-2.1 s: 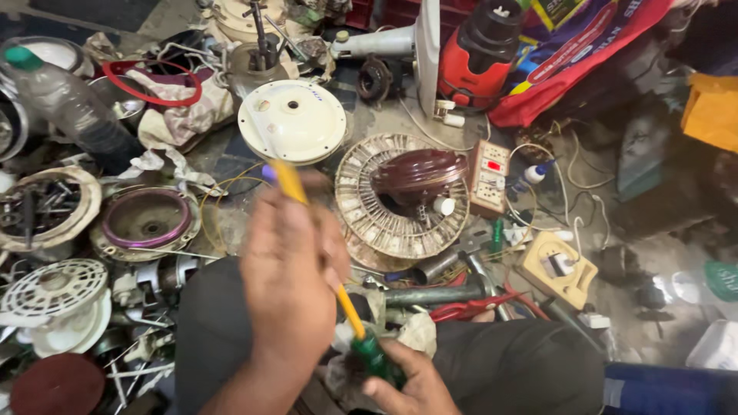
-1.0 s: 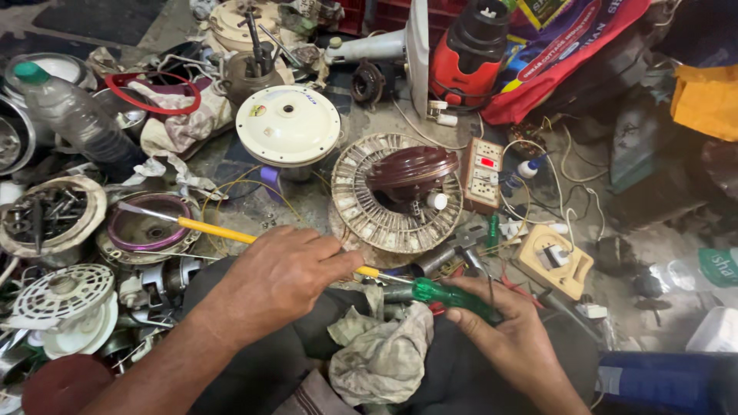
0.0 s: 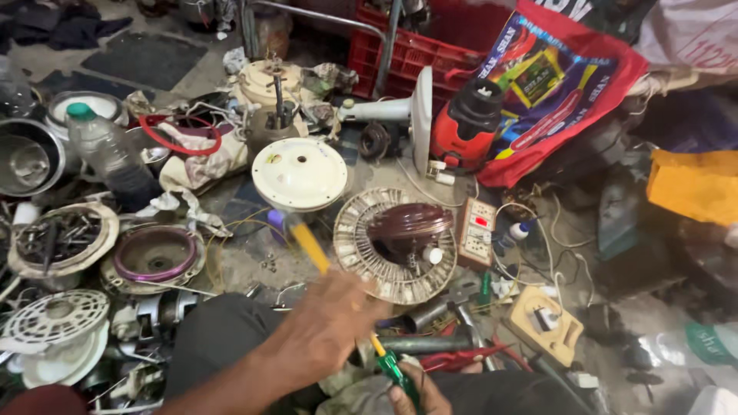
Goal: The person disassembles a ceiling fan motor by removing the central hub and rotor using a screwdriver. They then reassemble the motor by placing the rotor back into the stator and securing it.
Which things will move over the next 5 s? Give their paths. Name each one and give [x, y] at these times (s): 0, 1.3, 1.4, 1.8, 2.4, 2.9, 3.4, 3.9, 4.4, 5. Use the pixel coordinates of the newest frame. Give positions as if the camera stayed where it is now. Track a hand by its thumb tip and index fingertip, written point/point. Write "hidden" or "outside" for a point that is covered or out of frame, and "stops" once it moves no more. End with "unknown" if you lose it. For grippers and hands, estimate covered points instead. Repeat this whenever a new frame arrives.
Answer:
long yellow screwdriver with green handle: [352, 302] [237, 283] [236, 281] [236, 291] [237, 284] [237, 289] [237, 287] [302, 290] [259, 293] [259, 306]
small green screwdriver: hidden hidden hidden hidden [490, 239] [468, 229] [464, 224] [465, 243] [464, 251] [462, 262]
beige socket board with plug: [544, 324] [544, 304] [545, 304] [527, 318] [548, 317] stops
left hand: [364, 321]/[369, 304] [311, 266]/[323, 248] [312, 267]/[323, 250] [315, 270]/[322, 250] [311, 268]/[323, 249] [295, 272]/[295, 262] [289, 275]/[295, 255] [306, 288]/[305, 271] [304, 275]/[307, 267] [302, 284]/[302, 274]
right hand: [393, 376]/[398, 356] [514, 313]/[517, 296] [514, 310]/[518, 291] [519, 308]/[523, 291] [495, 252]/[487, 235] [477, 235]/[459, 226] [478, 232]/[458, 228] [477, 255]/[458, 237] [436, 295]/[415, 270] [483, 293]/[470, 266]

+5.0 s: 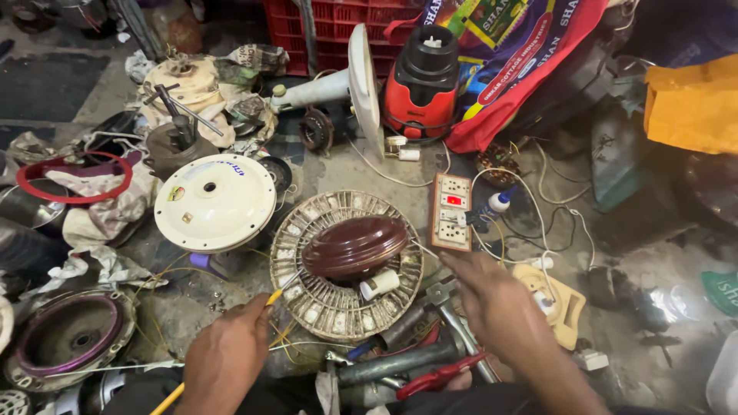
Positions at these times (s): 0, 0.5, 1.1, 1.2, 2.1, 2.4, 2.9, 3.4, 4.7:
long yellow screwdriver with green handle: [219, 352] [204, 348] [203, 380] [196, 379] [182, 368] [170, 370] [251, 323] [226, 335] [293, 279]
small green screwdriver: [436, 256] [441, 234] [453, 258] [479, 262] [459, 244] [450, 250] [468, 243] [448, 248] [421, 241]
left hand: [264, 314]/[265, 301] [259, 304]/[257, 292] [274, 324]/[275, 309] [265, 320]/[267, 302] [267, 309]/[266, 293] [265, 307]/[268, 292] [324, 318]/[339, 305] [324, 312]/[306, 293] [349, 262]/[321, 229]
right hand: [464, 288]/[445, 259] [470, 251]/[438, 231] [465, 272]/[454, 251] [479, 273]/[469, 252] [467, 251]/[448, 236] [466, 262]/[450, 242] [473, 248]/[461, 236] [457, 257]/[444, 244] [447, 254]/[422, 239]

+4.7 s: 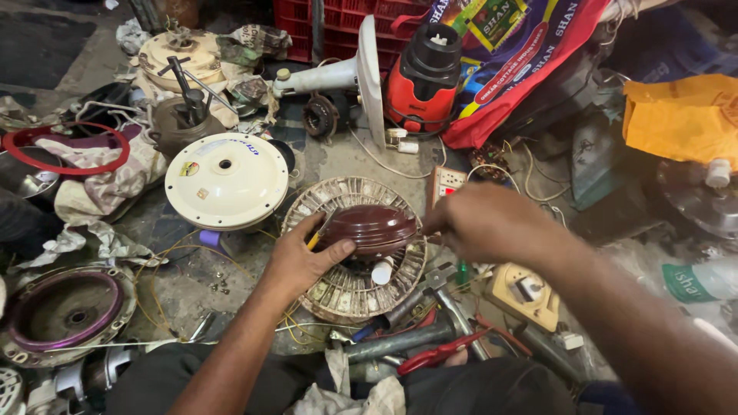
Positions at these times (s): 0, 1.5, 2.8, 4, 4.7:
long yellow screwdriver with green handle: [294, 263] [328, 242] [322, 245] [305, 265] [302, 306]
maroon ceiling fan motor: [369, 229] [395, 213] [385, 221] [374, 233] [379, 226]
small green screwdriver: [424, 228] hidden [467, 235] hidden [379, 350]
left hand: [352, 247]/[321, 215] [406, 260]/[406, 202] [375, 265]/[383, 216] [359, 249]/[359, 220] [335, 230]/[363, 241]
right hand: [450, 241]/[425, 227] [444, 241]/[431, 234] [477, 258]/[473, 237] [423, 190]/[419, 183] [386, 353]/[379, 329]

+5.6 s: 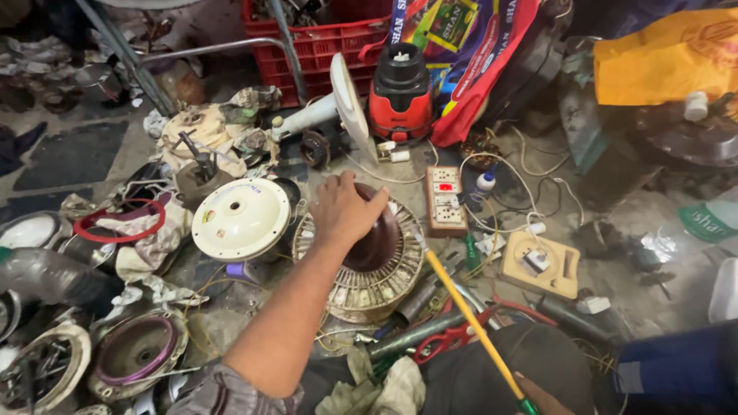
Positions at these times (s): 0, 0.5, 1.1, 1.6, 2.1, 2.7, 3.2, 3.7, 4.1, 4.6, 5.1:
long yellow screwdriver with green handle: [479, 329] [469, 340] [490, 331] [496, 335] [508, 302] [495, 273] [502, 320] [507, 295] [500, 282] [491, 337] [464, 363]
left hand: [383, 193]/[347, 175] [377, 189]/[340, 179] [376, 190]/[340, 181] [374, 194]/[342, 186] [373, 193]/[344, 185] [381, 200]/[354, 184] [384, 198]/[356, 183] [390, 197]/[364, 184] [390, 191]/[366, 179] [347, 172]/[331, 192] [366, 190]/[356, 180]
right hand: [501, 379]/[493, 351] outside/[507, 372] [550, 404]/[533, 359] [550, 373]/[549, 380] [560, 349]/[565, 318] [553, 296]/[557, 281] [549, 366]/[557, 336] [565, 315]/[570, 332] [542, 297]/[539, 313] [527, 390]/[534, 352] outside/[504, 389]

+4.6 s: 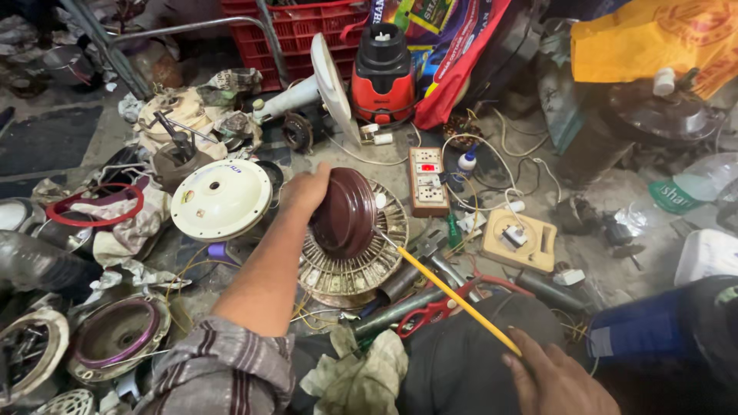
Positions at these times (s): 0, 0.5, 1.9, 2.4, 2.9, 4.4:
long yellow screwdriver with green handle: [473, 312] [448, 339] [413, 347] [429, 340] [446, 334] [432, 350]
maroon ceiling fan motor: [344, 213] [348, 214] [372, 216] [363, 216] [351, 220] [349, 214]
left hand: [330, 155]/[315, 176] [349, 172]/[339, 162] [364, 179]/[355, 167] [355, 169]/[354, 165] [325, 264]/[378, 194] [356, 181]/[323, 183]
right hand: [506, 360]/[513, 324] [483, 399]/[486, 362] [473, 410]/[468, 392] unknown

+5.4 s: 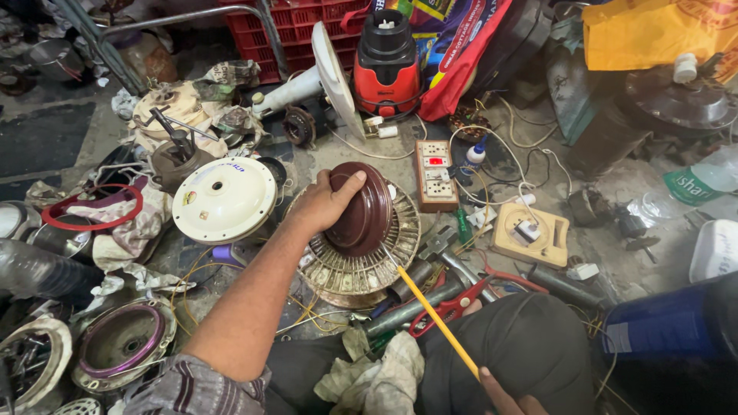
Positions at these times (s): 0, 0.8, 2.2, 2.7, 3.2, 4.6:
long yellow screwdriver with green handle: [447, 333] [424, 340] hidden [391, 249] stops
maroon ceiling fan motor: [359, 210] [355, 209] [358, 214] [358, 214] [363, 227] [374, 244]
small green screwdriver: hidden hidden hidden [397, 283] [405, 127] hidden
left hand: [360, 175]/[328, 177] [353, 174]/[331, 179] [389, 349]/[387, 347] [381, 332]/[375, 322] [373, 239]/[324, 208] [386, 217]/[345, 178]
right hand: [490, 399]/[484, 379] [441, 388]/[438, 365] unknown

